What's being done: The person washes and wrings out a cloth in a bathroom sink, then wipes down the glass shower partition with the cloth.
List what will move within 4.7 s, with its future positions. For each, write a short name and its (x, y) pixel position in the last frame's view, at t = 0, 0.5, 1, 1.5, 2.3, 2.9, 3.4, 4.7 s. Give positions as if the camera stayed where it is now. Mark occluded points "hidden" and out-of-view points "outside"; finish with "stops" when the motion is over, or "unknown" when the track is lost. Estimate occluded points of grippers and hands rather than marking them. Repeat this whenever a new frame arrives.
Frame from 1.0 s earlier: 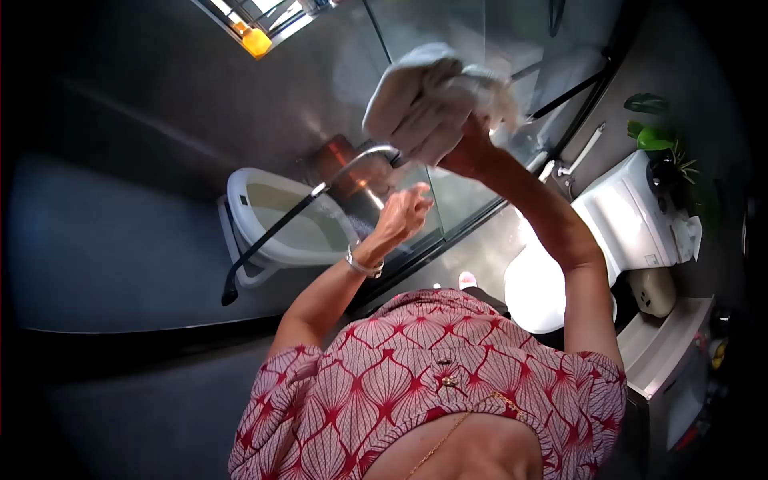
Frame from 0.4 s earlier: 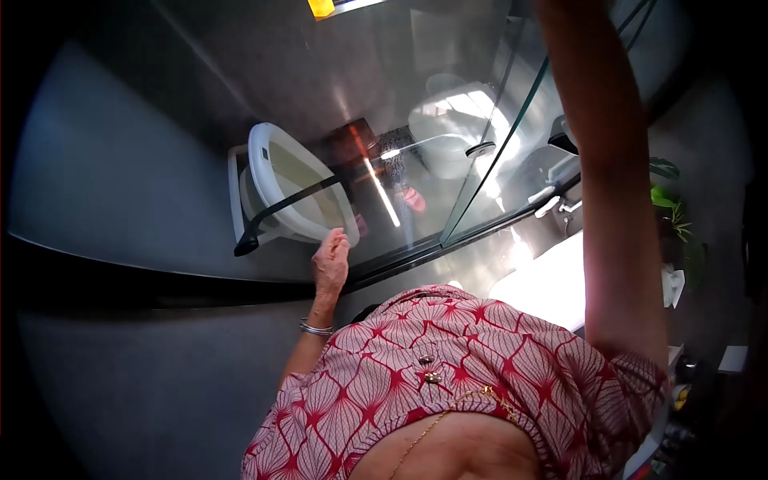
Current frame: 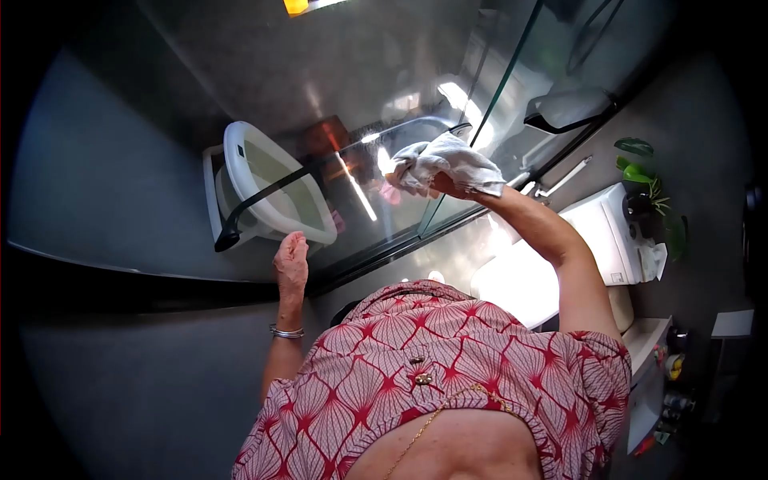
light gray cloth: (444, 166) (396, 113) (312, 39) outside (108, 179) hidden hidden hidden

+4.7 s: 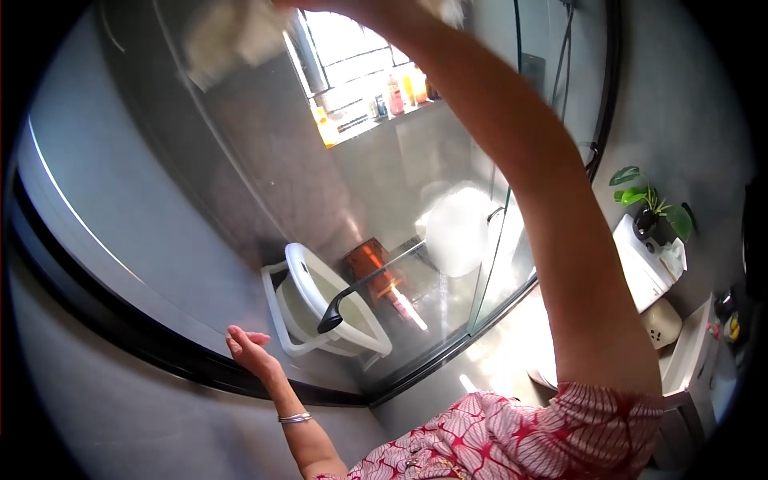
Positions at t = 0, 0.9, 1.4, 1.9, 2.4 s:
light gray cloth: (240, 34) (393, 158) (444, 210) (530, 328) (576, 407)

